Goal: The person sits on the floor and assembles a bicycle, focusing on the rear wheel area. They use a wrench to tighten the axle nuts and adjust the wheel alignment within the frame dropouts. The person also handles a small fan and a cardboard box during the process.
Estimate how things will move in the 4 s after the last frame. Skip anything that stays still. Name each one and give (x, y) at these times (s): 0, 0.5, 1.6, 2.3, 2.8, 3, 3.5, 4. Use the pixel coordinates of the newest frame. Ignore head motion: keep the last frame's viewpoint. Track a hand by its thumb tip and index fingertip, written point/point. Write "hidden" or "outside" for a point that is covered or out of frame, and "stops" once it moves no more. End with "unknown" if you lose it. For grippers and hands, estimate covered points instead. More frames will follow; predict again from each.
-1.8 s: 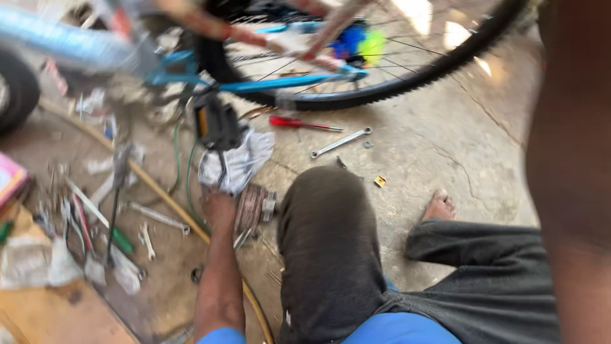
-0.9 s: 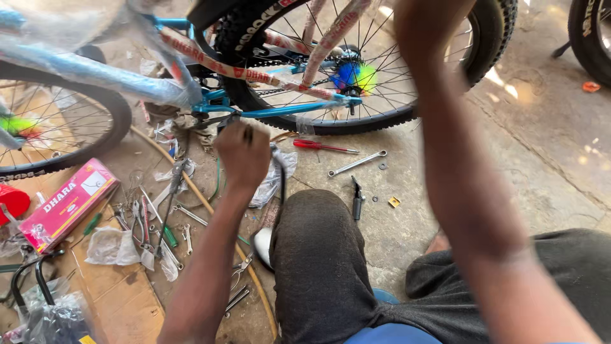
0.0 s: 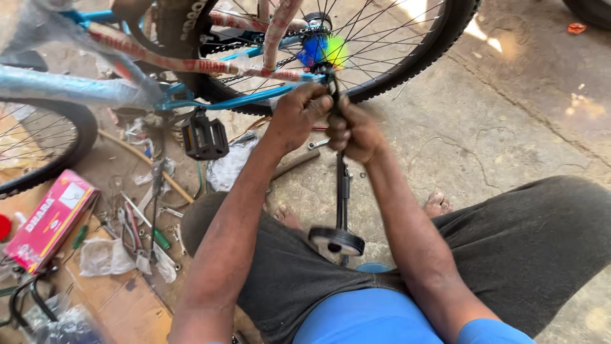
training wheel with black bracket arm: (340, 186) (329, 172) (324, 146) (324, 145) (326, 155) (324, 151) (340, 150) (340, 149)
small gold metal clip washer: (382, 177) (382, 177) hidden hidden (354, 166) (347, 171) (385, 144) (323, 95)
black kickstand: (346, 205) (346, 205) (346, 205) (346, 205) (346, 205) (342, 202) (336, 194) (336, 194)
left hand: (328, 100)/(323, 96) (313, 94)/(310, 81) (316, 82)/(315, 82) (297, 88)/(295, 86) (332, 107)/(322, 108) (331, 105)/(323, 107) (336, 101)/(334, 109) (337, 101)/(336, 106)
right hand: (347, 96)/(332, 112) (321, 141)/(315, 144) (350, 125)/(347, 120) (373, 154)/(374, 156) (355, 168)/(355, 163) (346, 176)/(346, 170) (383, 149)/(387, 151) (329, 98)/(327, 105)

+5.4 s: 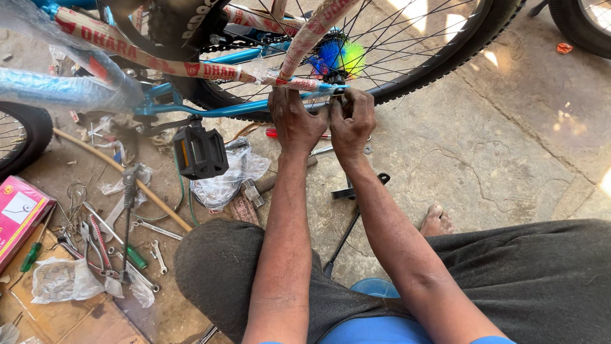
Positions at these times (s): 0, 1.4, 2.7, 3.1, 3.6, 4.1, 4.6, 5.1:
training wheel with black bracket arm: (346, 172) (346, 171) (340, 176) (345, 160) (343, 156) (346, 156) (344, 156) (340, 156)
black kickstand: (354, 222) (354, 222) (354, 222) (354, 222) (367, 227) (369, 270) stops
left hand: (322, 105)/(301, 85) (332, 101)/(311, 89) (331, 106)/(313, 88) (332, 102)/(311, 89) stops
right hand: (334, 101)/(346, 92) (343, 108)/(347, 106) (338, 97)/(343, 96) (394, 161)/(399, 162) (385, 183)/(384, 179) (373, 202)/(378, 200) (365, 192)/(362, 186) (378, 192)/(377, 187)

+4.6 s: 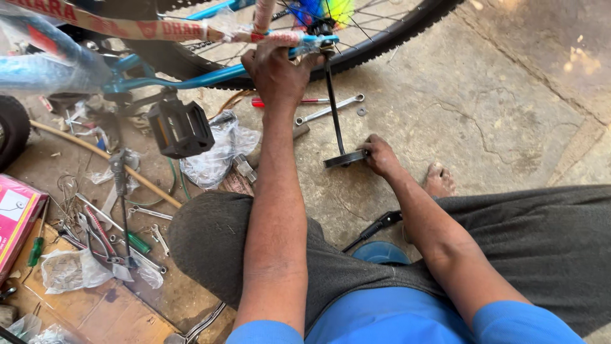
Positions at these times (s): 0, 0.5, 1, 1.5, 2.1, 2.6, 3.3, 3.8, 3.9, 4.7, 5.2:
training wheel with black bracket arm: (336, 119) (333, 120) (336, 119) (330, 149) (330, 150) (338, 135) (335, 131) (336, 134) (338, 141) (334, 117) (336, 117)
small steel axle nut: hidden hidden (343, 75) (330, 63) stops
left hand: (324, 58)/(296, 43) (323, 60)/(295, 42) (325, 59)/(297, 45) (320, 58)/(298, 41) (319, 60)/(296, 44) (318, 60)/(297, 42) (302, 60)/(294, 41) (302, 69)/(297, 50) (301, 69)/(296, 49) (323, 67)/(297, 49) (328, 70)/(298, 49)
right hand: (363, 157)/(359, 151) (377, 155)/(376, 150) (345, 79)/(349, 73) (325, 66)/(334, 59) (329, 63)/(333, 65) (334, 85)/(334, 78) (337, 81)/(335, 74) (325, 70)/(335, 70) (323, 63)/(333, 73) (361, 66)/(356, 75) (358, 124)/(357, 119)

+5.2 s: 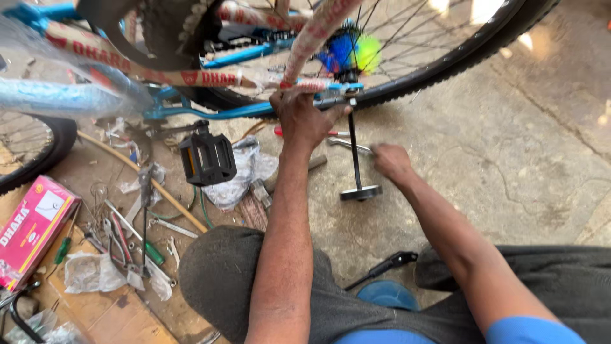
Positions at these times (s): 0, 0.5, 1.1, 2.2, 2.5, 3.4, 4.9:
long silver ring wrench: (358, 146) (419, 156) (396, 199) (393, 133) (360, 172) (401, 248) (240, 197)
black pedal on crank: (207, 160) (207, 160) (207, 160) (207, 160) (207, 160) (204, 159) (222, 148)
left hand: (351, 111)/(324, 90) (351, 110)/(325, 86) (352, 114)/(328, 91) (356, 114)/(328, 88) (355, 112)/(330, 84) (229, 173)/(198, 171) (225, 162)/(208, 165)
right hand: (378, 158)/(377, 153) (417, 113)/(409, 111) (386, 106)/(396, 107) (380, 108)/(389, 108) (358, 111)/(363, 109) (367, 108)/(371, 109) (359, 108)/(367, 105)

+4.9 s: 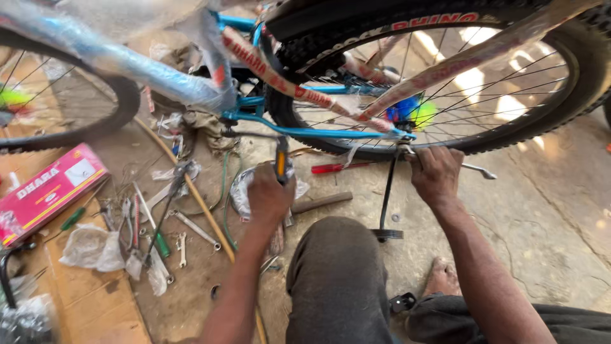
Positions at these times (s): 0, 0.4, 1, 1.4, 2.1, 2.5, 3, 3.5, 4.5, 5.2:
long silver ring wrench: (451, 162) (455, 159) (448, 162) (448, 163) (448, 162) (448, 164) (454, 160) (452, 140) (464, 149) (464, 149)
black pedal on crank: (282, 161) (279, 172) (203, 170) stops
left hand: (281, 172)/(264, 172) (279, 183)/(270, 175) (258, 151)/(259, 149) (254, 120)/(271, 126) (249, 115)/(263, 101) (252, 112)/(265, 98) (256, 108)/(268, 96) (256, 108)/(267, 96) (267, 116)/(275, 121) (274, 125)/(279, 139)
right hand: (408, 156)/(417, 156) (414, 152)/(424, 154) (407, 155)/(416, 155) (406, 155)/(416, 155) (405, 153)/(415, 153) (404, 155)/(414, 154) (460, 170)/(473, 170) (459, 130)/(471, 132) (539, 33)/outside outside

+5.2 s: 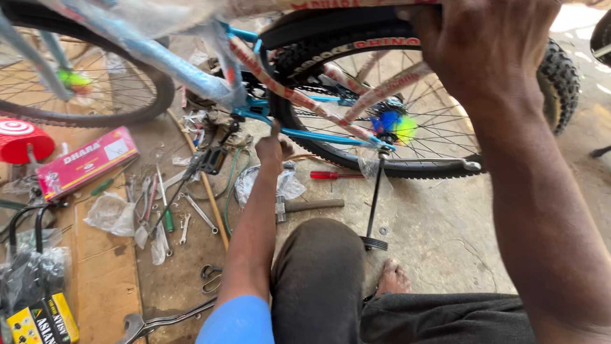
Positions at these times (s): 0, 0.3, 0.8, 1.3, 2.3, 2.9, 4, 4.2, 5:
blue bicycle in plastic wrapping: (277, 88) (280, 89) (337, 105) (354, 133) (336, 107) (301, 93) (278, 94) stops
long silver ring wrench: (432, 161) (432, 161) (432, 161) (432, 161) (432, 161) (432, 161) (430, 168) (415, 187) (379, 177)
left hand: (278, 129)/(281, 142) (265, 205)/(256, 199) (273, 165)/(269, 161) (286, 130)/(291, 135) (290, 130)/(294, 128) (281, 121)/(281, 134) (287, 121)/(272, 103) stops
right hand: (431, 24)/(441, 17) (418, 174)/(419, 165) (378, 247)/(389, 246) (382, 240)/(392, 249) (370, 249)/(374, 253) (368, 217)/(369, 218) (419, 172)/(425, 171) (405, 188)/(417, 178) (380, 179)/(395, 168)

